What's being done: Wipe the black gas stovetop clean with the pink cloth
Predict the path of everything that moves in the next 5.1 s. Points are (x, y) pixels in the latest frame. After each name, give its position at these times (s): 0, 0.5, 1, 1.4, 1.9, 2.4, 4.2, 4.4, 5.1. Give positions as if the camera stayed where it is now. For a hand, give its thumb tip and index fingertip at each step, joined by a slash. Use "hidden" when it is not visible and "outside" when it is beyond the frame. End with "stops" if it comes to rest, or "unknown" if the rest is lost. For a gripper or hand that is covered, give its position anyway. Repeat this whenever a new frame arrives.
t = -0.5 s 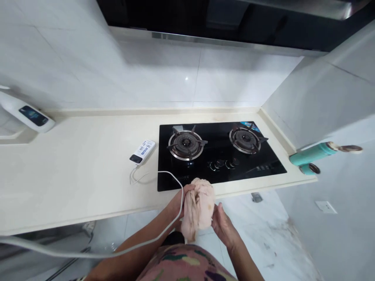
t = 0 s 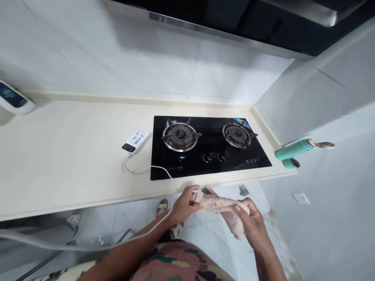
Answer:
pink cloth: (221, 207) (232, 215) (233, 212) (220, 214) (210, 215) (210, 217) (218, 161) (182, 178) (177, 178)
left hand: (199, 206)/(199, 188) (213, 211)/(219, 200) (208, 215)/(215, 203) (211, 196)/(214, 200) (211, 208)/(209, 203) (224, 217)/(219, 217) (113, 126)/(126, 130) (135, 175)/(135, 181) (152, 172)/(153, 164)
right hand: (235, 205)/(240, 215) (258, 203)/(260, 213) (254, 203)/(251, 202) (237, 216)/(241, 213) (215, 221)/(214, 197) (224, 212)/(222, 219) unknown

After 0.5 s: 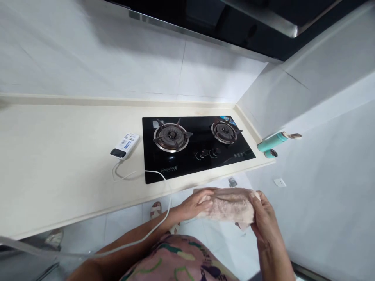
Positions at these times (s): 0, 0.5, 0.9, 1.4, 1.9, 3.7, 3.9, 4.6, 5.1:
pink cloth: (229, 206) (229, 203) (218, 207) (209, 210) (209, 211) (220, 159) (182, 177) (173, 179) (174, 181)
left hand: (211, 205)/(215, 194) (206, 210)/(212, 198) (208, 192)/(211, 195) (209, 203)/(206, 199) (222, 209)/(217, 209) (118, 134)/(127, 136) (136, 180)/(135, 186) (148, 176)/(148, 167) (147, 185)/(147, 172)
right hand: (250, 192)/(252, 200) (246, 193)/(243, 192) (232, 207)/(235, 203) (214, 213)/(211, 193) (221, 204)/(220, 211) unknown

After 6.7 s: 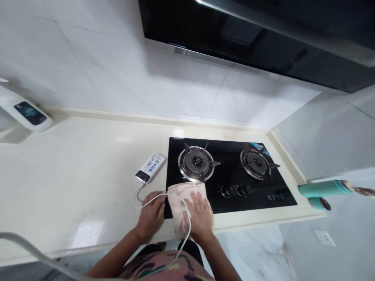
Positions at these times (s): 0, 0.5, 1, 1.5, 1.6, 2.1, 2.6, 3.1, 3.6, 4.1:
pink cloth: (187, 203) (213, 187) (217, 176) (223, 164) (226, 158) (209, 145) (196, 143) (176, 141) (182, 139) (217, 149)
left hand: (163, 204)/(167, 197) (165, 204)/(168, 195) (164, 204)/(167, 196) (162, 205)/(166, 196) (162, 205)/(165, 196) (161, 207)/(167, 196) (161, 209)/(167, 197) (160, 211)/(165, 199) (162, 209)/(165, 197) (162, 207)/(166, 197)
right hand: (185, 213)/(184, 200) (215, 188)/(216, 180) (223, 170)/(219, 165) (224, 165)/(224, 158) (227, 159)/(227, 152) (207, 144)/(206, 140) (196, 145)/(192, 138) (172, 144)/(167, 140) (182, 142)/(175, 137) (215, 150)/(212, 144)

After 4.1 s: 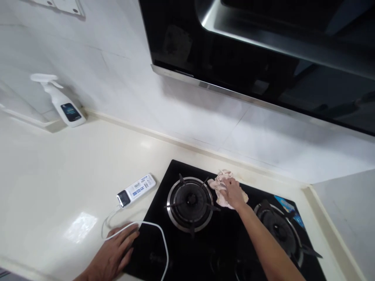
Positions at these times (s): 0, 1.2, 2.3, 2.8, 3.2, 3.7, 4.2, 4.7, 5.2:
pink cloth: (226, 190) (233, 215) (268, 280) outside (264, 275) (235, 216) (218, 186) (233, 231) (226, 239)
left hand: (130, 247)/(140, 235) (132, 244)/(140, 233) (133, 241)/(140, 229) (133, 241)/(140, 229) (134, 242)/(141, 230) (133, 242)/(141, 232) (133, 244)/(141, 232) (134, 242)/(142, 232) (136, 242)/(145, 230)
right hand: (223, 191)/(221, 182) (227, 209)/(231, 202) outside/(265, 265) outside (267, 271)/(262, 258) (236, 209)/(233, 200) (218, 187)/(213, 179) (222, 230)/(222, 218) (214, 247)/(213, 230)

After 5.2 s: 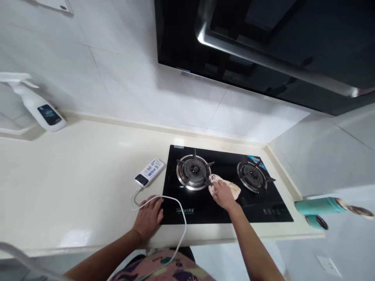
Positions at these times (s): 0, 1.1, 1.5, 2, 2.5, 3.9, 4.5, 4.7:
pink cloth: (223, 188) (243, 221) (227, 201) (222, 216) (241, 234) (233, 222) stops
right hand: (216, 195)/(212, 186) (245, 217)/(246, 207) (221, 200)/(223, 194) (218, 220)/(218, 211) (246, 217)/(249, 220) (231, 201)/(231, 202) stops

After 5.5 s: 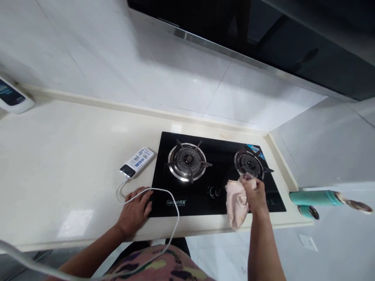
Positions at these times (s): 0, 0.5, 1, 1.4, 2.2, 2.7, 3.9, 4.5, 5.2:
pink cloth: (238, 201) (223, 175) (212, 171) (212, 180) (184, 204) (218, 210) (215, 210) (170, 230) (249, 218)
left hand: (149, 201)/(153, 192) (149, 201)/(153, 192) (149, 201)/(153, 192) (150, 202)/(154, 193) (150, 202)/(154, 193) (149, 200)/(153, 191) (136, 209)/(137, 196) (132, 207)/(134, 196) (133, 206)/(135, 195)
right hand: (240, 179)/(247, 178) (220, 173)/(228, 167) (210, 171)/(214, 168) (205, 181)/(209, 173) (176, 208)/(179, 201) (223, 210)/(225, 203) (210, 218)/(211, 207) (171, 246)/(169, 236) (245, 218)/(254, 215)

